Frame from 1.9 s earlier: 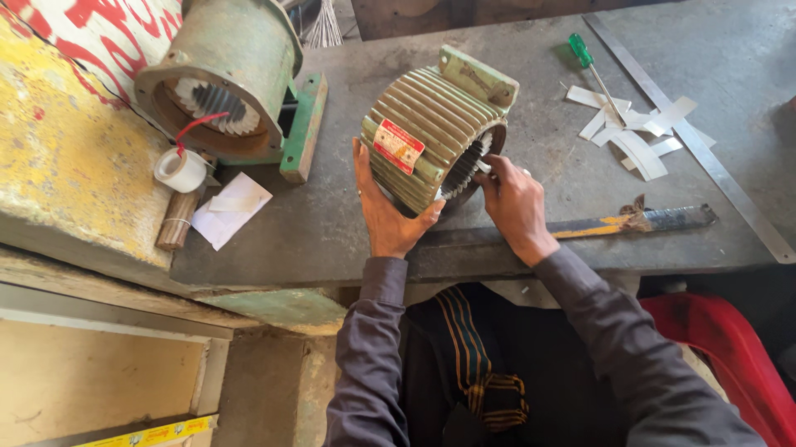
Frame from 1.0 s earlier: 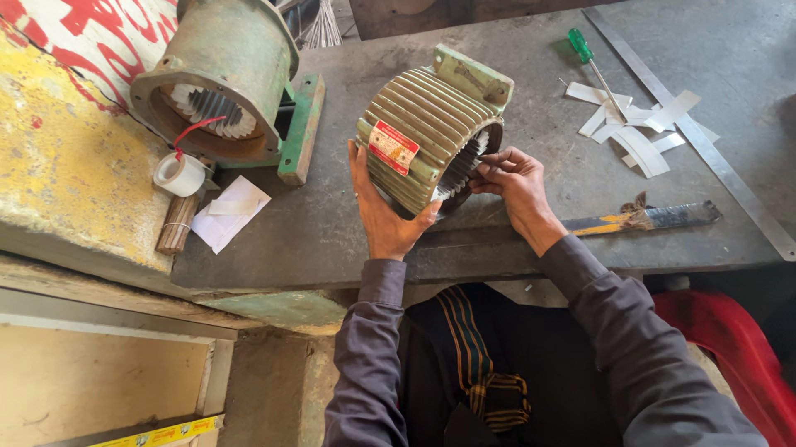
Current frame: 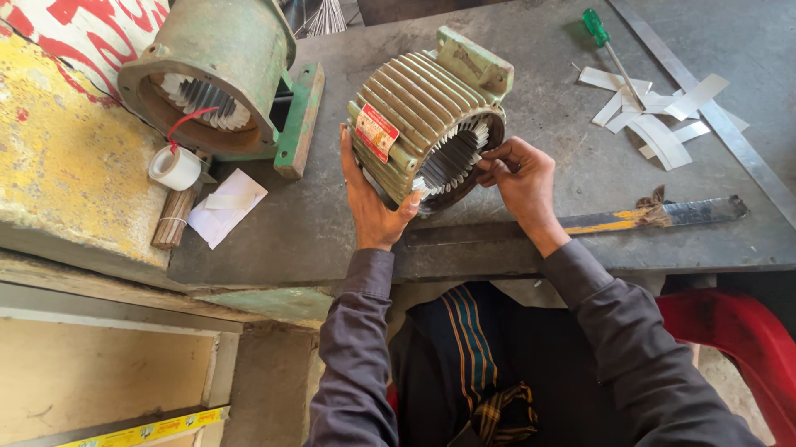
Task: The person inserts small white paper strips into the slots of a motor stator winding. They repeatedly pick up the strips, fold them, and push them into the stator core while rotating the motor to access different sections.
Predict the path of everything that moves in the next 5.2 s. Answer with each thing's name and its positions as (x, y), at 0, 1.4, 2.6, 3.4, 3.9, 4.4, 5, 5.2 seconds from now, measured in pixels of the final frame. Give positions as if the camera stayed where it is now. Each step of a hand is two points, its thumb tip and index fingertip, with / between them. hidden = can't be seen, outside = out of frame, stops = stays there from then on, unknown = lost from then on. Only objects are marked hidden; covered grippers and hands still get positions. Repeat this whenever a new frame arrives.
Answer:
ribbed green motor stator with red label: (428, 124) (429, 127) (423, 126) (416, 130) (460, 134) (480, 112) (475, 109) (470, 107)
left hand: (420, 197)/(340, 132) (426, 202)/(344, 137) (433, 210)/(342, 167) (368, 200)/(307, 168) (385, 184)/(373, 158) (413, 183)/(389, 142) stops
right hand: (486, 158)/(486, 157) (479, 159)/(493, 121) (497, 158)/(486, 130) (481, 167)/(474, 131) (517, 143)/(506, 143) (534, 127)/(533, 112) (529, 121)/(531, 107) (523, 114)/(521, 103)

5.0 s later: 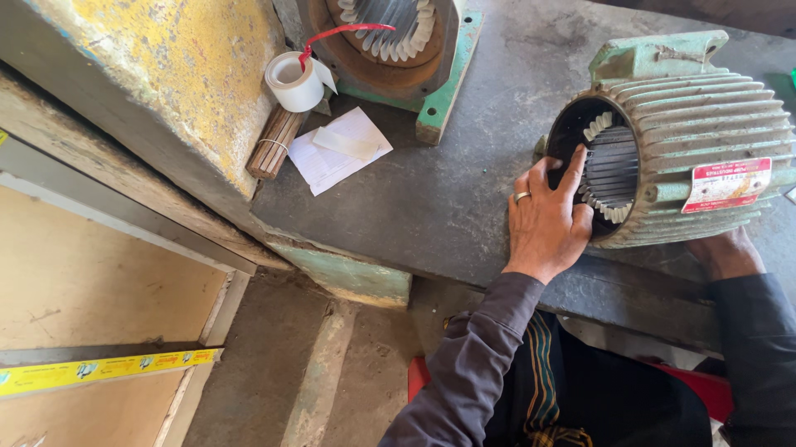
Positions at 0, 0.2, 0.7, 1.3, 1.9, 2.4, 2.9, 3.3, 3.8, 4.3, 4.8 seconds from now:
ribbed green motor stator with red label: (665, 151) (666, 147) (669, 148) (667, 147) (665, 147) (665, 146) (664, 138) (659, 139) (658, 142) (663, 141) (645, 147)
left hand: (580, 210)/(580, 148) (579, 210)/(581, 147) (580, 208)/(569, 152) (579, 209)/(564, 148) (579, 211)/(577, 148) (580, 207)/(564, 146) (577, 205)/(565, 158) (577, 205)/(565, 158) (576, 208)/(566, 159) (579, 208)/(566, 154) (576, 208)/(554, 146)
right hand: (693, 184)/(693, 167) (699, 176)/(691, 160) (702, 170)/(694, 152) (704, 165)/(692, 152) (703, 170)/(695, 154) (699, 173)/(688, 154) (701, 170)/(695, 154) (704, 167)/(690, 148) (705, 166)/(688, 148) (739, 171)/(721, 160) (752, 250)/(751, 228)

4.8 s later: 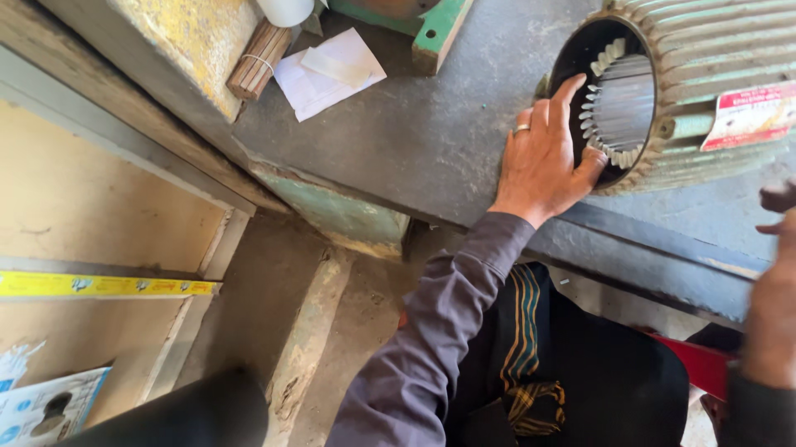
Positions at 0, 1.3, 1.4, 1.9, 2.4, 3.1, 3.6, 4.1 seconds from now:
ribbed green motor stator with red label: (678, 81) (678, 86) (670, 90) (659, 98) (685, 99) (676, 108) (686, 112) (674, 105)
left hand: (588, 152)/(574, 76) (567, 146)/(579, 116) (551, 138)/(562, 102) (554, 92)/(540, 78) (588, 131)/(561, 118) (584, 145)/(558, 135) (599, 156)/(585, 144) (588, 162)/(597, 139)
right hand: (777, 213)/(780, 191) (761, 240)/(757, 221) (754, 237)/(753, 223) (725, 248)/(736, 232) (592, 205)/(634, 159) (575, 188)/(618, 142) (581, 184)/(621, 140) (581, 182)/(617, 140)

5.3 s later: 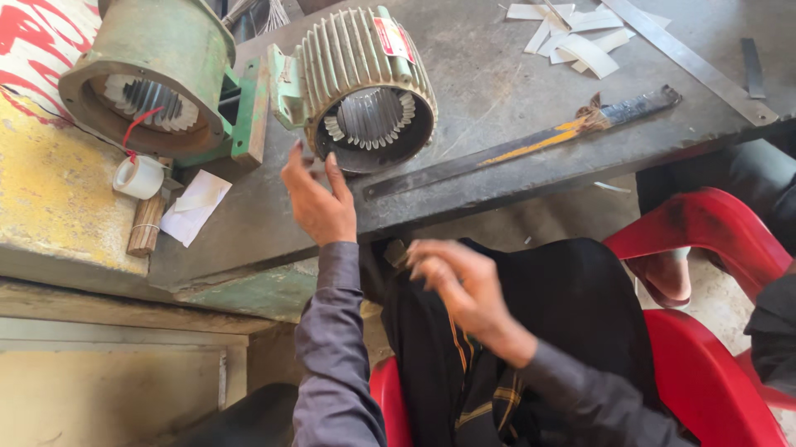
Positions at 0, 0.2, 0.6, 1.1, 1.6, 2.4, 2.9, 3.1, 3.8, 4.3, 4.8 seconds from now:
ribbed green motor stator with red label: (358, 89) (365, 83) (366, 82) (367, 80) (374, 90) (380, 99) (378, 102) (378, 102) (379, 102) (377, 101) (382, 97)
left hand: (335, 157)/(309, 146) (325, 144)/(301, 124) (307, 147)/(279, 127) (326, 162)/(314, 147) (328, 163)/(318, 150) (351, 152)/(336, 121) (350, 150)/(337, 119) (349, 148)/(339, 118) (348, 151)/(340, 118) (348, 154)/(340, 115) (326, 150)/(315, 130)
right hand: (430, 251)/(414, 245) (482, 135)/(465, 122) (477, 215)/(465, 204) (459, 47)/(436, 27) (459, 67)/(433, 60) (459, 73)/(437, 72) (453, 78)/(434, 75) (453, 78)/(436, 76) (448, 77)/(434, 70) (443, 79)/(433, 63) (458, 74)/(438, 69)

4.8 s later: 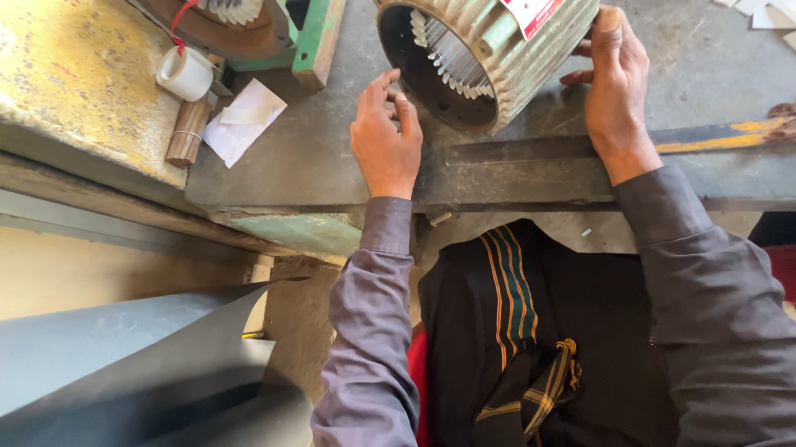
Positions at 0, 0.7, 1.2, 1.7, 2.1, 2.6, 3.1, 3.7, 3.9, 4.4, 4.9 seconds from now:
ribbed green motor stator with red label: (483, 37) (472, 19) (467, 16) (472, 23) (480, 15) stops
flat white paper strip: (246, 115) (246, 115) (246, 115) (246, 115) (246, 115) (246, 115) (246, 115) (251, 116) (280, 128) (553, 316) (608, 174)
left hand: (402, 100)/(394, 71) (390, 89)/(390, 61) (506, 145)/(378, 74) (493, 122)/(381, 64) (450, 138)/(386, 95) (419, 182)/(411, 156) (212, 151)/(193, 133) (242, 115)/(240, 118) (234, 119)/(247, 121) (525, 289)/(528, 276) (588, 185)/(596, 143)
right hand: (613, 23)/(575, 8) (602, 109)/(564, 100) (622, 102)/(577, 106) (629, 105)/(583, 109) (635, 103)/(585, 107) (617, 119)/(582, 123) (584, 125)/(555, 137) (580, 120)/(554, 133) (579, 126)/(554, 138) (578, 309)/(530, 275) (617, 198)/(650, 146)

